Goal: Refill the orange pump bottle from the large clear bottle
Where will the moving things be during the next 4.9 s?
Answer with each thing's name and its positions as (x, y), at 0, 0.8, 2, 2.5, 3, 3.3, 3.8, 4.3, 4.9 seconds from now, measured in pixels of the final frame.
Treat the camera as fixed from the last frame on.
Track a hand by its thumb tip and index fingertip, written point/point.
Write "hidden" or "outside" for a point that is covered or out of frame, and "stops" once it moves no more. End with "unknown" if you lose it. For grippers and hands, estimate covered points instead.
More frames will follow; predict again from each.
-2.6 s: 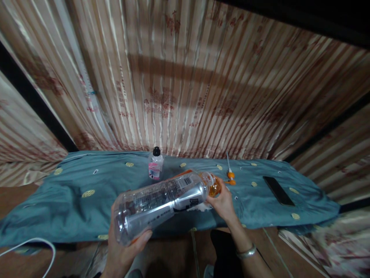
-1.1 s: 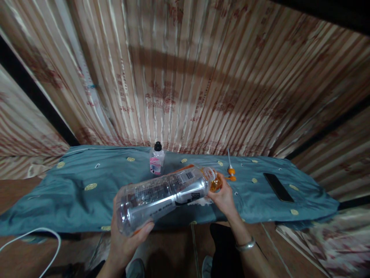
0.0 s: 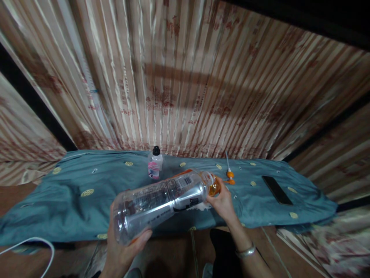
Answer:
large clear plastic bottle: (162, 203) (162, 202) (164, 195) (164, 197) stops
left hand: (144, 220)/(126, 194) (148, 219)/(129, 196) (152, 213)/(134, 193) (152, 216)/(133, 192) (151, 214)/(134, 197) (150, 215)/(133, 196) (151, 215)/(131, 195) (151, 215)/(131, 192) (149, 214)/(129, 192)

